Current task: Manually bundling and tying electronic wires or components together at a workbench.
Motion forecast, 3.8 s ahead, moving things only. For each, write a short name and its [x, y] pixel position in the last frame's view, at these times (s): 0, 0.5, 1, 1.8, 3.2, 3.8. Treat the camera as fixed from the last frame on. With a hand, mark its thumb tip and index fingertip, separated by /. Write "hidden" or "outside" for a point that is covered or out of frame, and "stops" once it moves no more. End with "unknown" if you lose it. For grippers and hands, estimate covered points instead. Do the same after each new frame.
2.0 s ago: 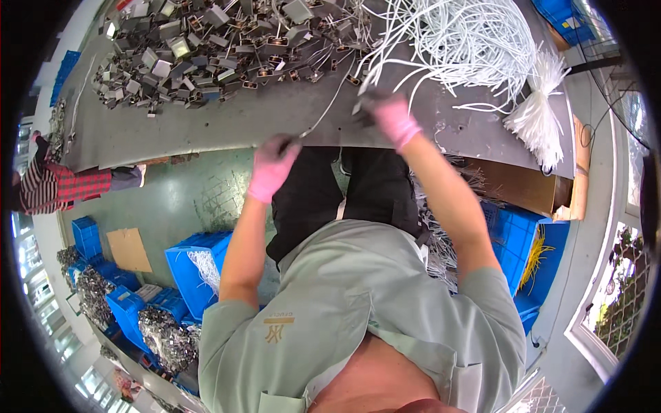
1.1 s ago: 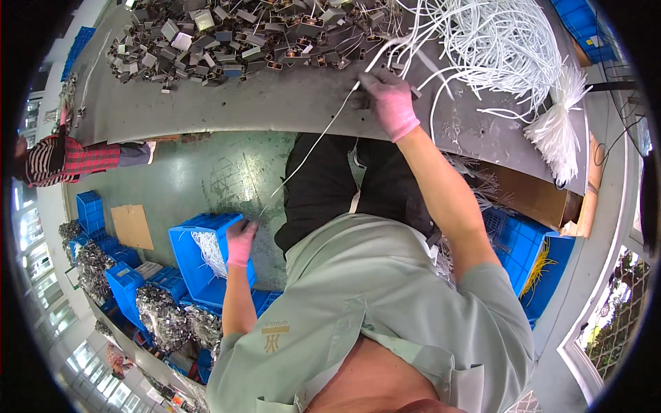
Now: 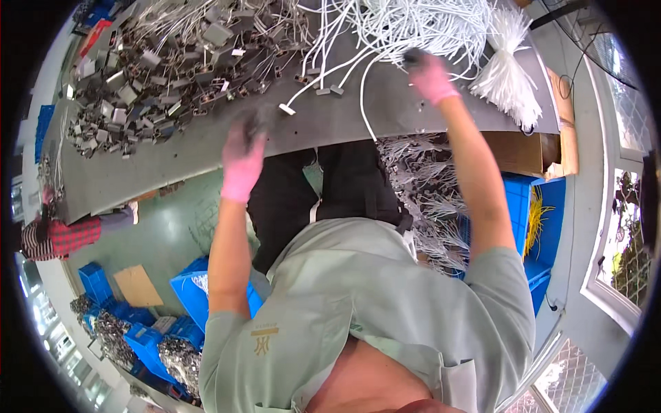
metal component with thin wire lead: hidden hidden hidden [241, 97] [259, 166] [260, 135]
bunch of white sleeves: hidden [449, 73] [436, 67] [356, 80] [280, 63] [285, 63]
left hand: [260, 130]/[251, 116] [246, 153]/[243, 143] [247, 113]/[234, 94] [242, 113]/[231, 108] [243, 226]/[250, 240] [258, 161]/[270, 145]
right hand: [406, 69]/[404, 55] [424, 79]/[433, 69] [429, 103]/[426, 100] [335, 124]/[331, 114] [269, 120]/[262, 108] [270, 90]/[269, 94]

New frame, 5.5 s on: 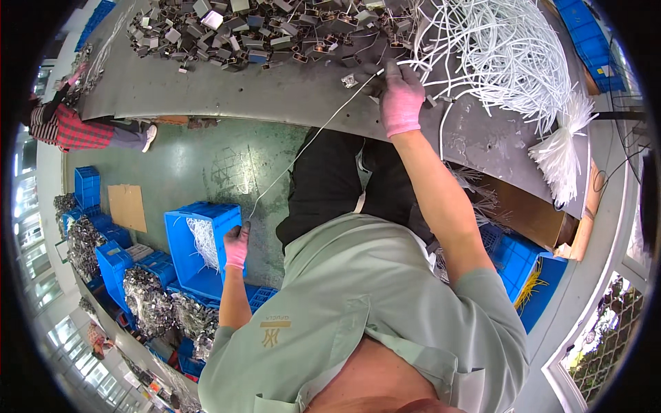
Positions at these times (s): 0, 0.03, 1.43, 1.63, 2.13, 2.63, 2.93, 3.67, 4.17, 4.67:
metal component with thin wire lead: [305, 148] [305, 147] [389, 91] [389, 91] hidden hidden hidden hidden hidden hidden
metal component with thin wire lead: hidden hidden [363, 71] [354, 91] [308, 167] [315, 154] [321, 150] [403, 87] [387, 92] [387, 92]
white sleeve tube: [444, 116] [444, 116] [454, 101] [444, 104] [408, 87] [443, 69] [424, 54] [427, 58] hidden hidden
bunch of white sleeves: hidden hidden hidden hidden hidden hidden hidden hidden [531, 115] [492, 126]
left hand: [248, 224]/[242, 239] [248, 223]/[242, 239] [351, 87]/[349, 72] [328, 111]/[328, 102] [256, 230]/[253, 240] [248, 224]/[244, 234] [259, 207]/[257, 219] [377, 93]/[368, 69] [351, 105]/[341, 79] [330, 100]/[326, 84]
right hand: [387, 64]/[381, 72] [389, 64]/[381, 72] [446, 143]/[451, 140] [417, 141]/[412, 145] [357, 100]/[355, 97] [407, 67]/[400, 69] [377, 93]/[376, 93] [432, 76]/[433, 77] [530, 121]/[536, 128] [487, 137]/[484, 134]

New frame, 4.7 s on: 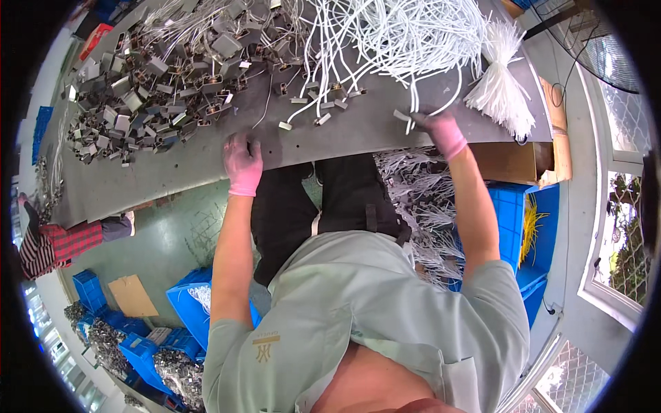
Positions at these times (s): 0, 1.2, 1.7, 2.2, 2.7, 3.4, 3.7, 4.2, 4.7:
metal component with thin wire lead: hidden [257, 204] [257, 197] [260, 196] [261, 193] [267, 187] [267, 160] hidden hidden
metal component with thin wire lead: hidden hidden hidden [263, 151] [263, 151] [263, 151] [263, 151] [282, 121] [255, 180]
bunch of white sleeves: [415, 98] [314, 72] [330, 56] [316, 45] [314, 44] [311, 50] [305, 54] [342, 47] [308, 71]
left hand: [255, 142]/[245, 129] [241, 291]/[242, 298] [233, 291]/[237, 297] [234, 283]/[239, 288] [238, 279]/[242, 283] [240, 266]/[243, 273] [246, 208]/[251, 220] [279, 137]/[265, 127] [243, 232]/[256, 244]
right hand: [414, 111]/[411, 109] [274, 105]/[272, 103] [294, 97]/[289, 91] [283, 82]/[294, 80] [292, 65]/[300, 69] [289, 87]/[292, 92] [288, 93]/[290, 103] [339, 61]/[349, 65] [284, 121]/[285, 111]

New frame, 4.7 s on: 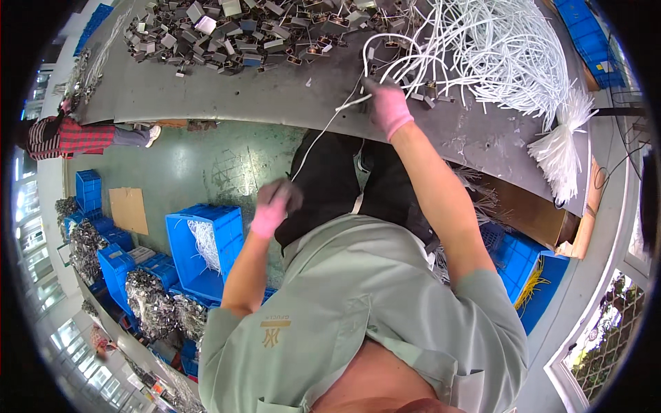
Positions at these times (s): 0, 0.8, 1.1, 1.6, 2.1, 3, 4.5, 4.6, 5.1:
metal component with thin wire lead: [318, 137] [307, 150] [310, 146] [336, 120] hidden hidden hidden hidden hidden
metal component with thin wire lead: hidden hidden hidden hidden hidden [327, 105] [336, 117] [342, 115] [383, 101]
bunch of white sleeves: [403, 57] [418, 53] [433, 43] [426, 32] [436, 45] [400, 83] [397, 68] [407, 73] [435, 65]
left hand: [286, 183]/[293, 200] [245, 227]/[246, 242] [245, 222]/[245, 238] [295, 171]/[296, 188] [397, 71]/[388, 58] [286, 155]/[289, 172] [321, 147]/[323, 159] [327, 136]/[331, 133] [386, 83]/[385, 86]
right hand: [362, 94]/[366, 85] [386, 59]/[384, 57] [395, 54]/[391, 55] [387, 64]/[390, 74] [418, 68]/[424, 70] [374, 111]/[369, 108] [367, 99]/[371, 102] [370, 100]/[369, 114] [406, 87]/[408, 99]

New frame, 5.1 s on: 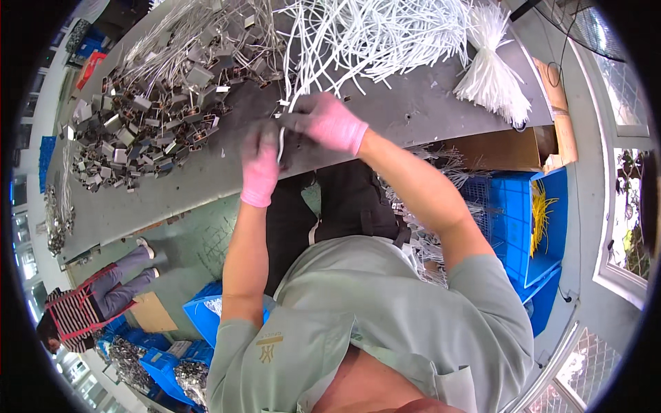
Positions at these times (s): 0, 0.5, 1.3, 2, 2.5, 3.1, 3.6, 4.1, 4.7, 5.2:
metal component with thin wire lead: hidden hidden hidden [198, 114] [197, 154] [253, 212] [261, 196] [279, 181] [253, 180] hidden
curved white sleeve tube: hidden hidden [420, 125] [395, 123] stops
bunch of white sleeves: hidden hidden [404, 102] outside [376, 47] [233, 91] [265, 76] [269, 64] [275, 94] [320, 32]
left hand: [268, 127]/[275, 126] [238, 203]/[237, 194] [233, 163]/[219, 147] [212, 120]/[200, 113] [223, 194]/[213, 178] [260, 297]/[263, 295] [249, 289]/[248, 284] [250, 280]/[249, 274] [250, 210]/[258, 200] [202, 127]/[220, 118]
right hand: [284, 120]/[296, 128] [458, 57]/[466, 60] [400, 130]/[391, 134] outside [374, 67]/[365, 64] [216, 138]/[210, 136] [244, 103]/[241, 108] [261, 92]/[257, 95] [255, 131]/[260, 137] [314, 57]/[325, 56]

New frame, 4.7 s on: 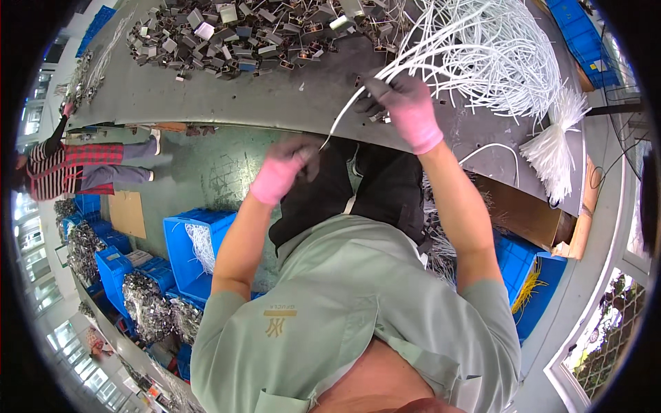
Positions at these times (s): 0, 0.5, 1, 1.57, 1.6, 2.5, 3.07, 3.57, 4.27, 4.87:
metal component with thin wire lead: hidden hidden [296, 105] [294, 152] [296, 151] [330, 133] [358, 109] hidden hidden hidden
metal component with thin wire lead: hidden hidden hidden hidden hidden hidden hidden [319, 64] [283, 129] [286, 177]
bunch of white sleeves: [403, 62] [444, 36] [363, 53] [373, 50] [377, 50] [415, 23] [389, 72] [445, 53] [345, 63] [364, 59]
left hand: [314, 151]/[322, 146] [306, 52]/[323, 54] [287, 164]/[289, 167] [251, 239]/[250, 251] [250, 238]/[249, 251] [270, 176]/[271, 192] [354, 92]/[362, 97] [308, 52]/[316, 51] [259, 183]/[265, 168] [243, 253]/[243, 261]
right hand: [368, 81]/[364, 90] [430, 52]/[436, 57] [318, 87]/[312, 87] [338, 60]/[330, 60] [342, 59]/[335, 60] [406, 33]/[396, 34] [365, 95]/[367, 106] [437, 49]/[435, 46] [302, 83]/[295, 84] [330, 78]/[322, 79]

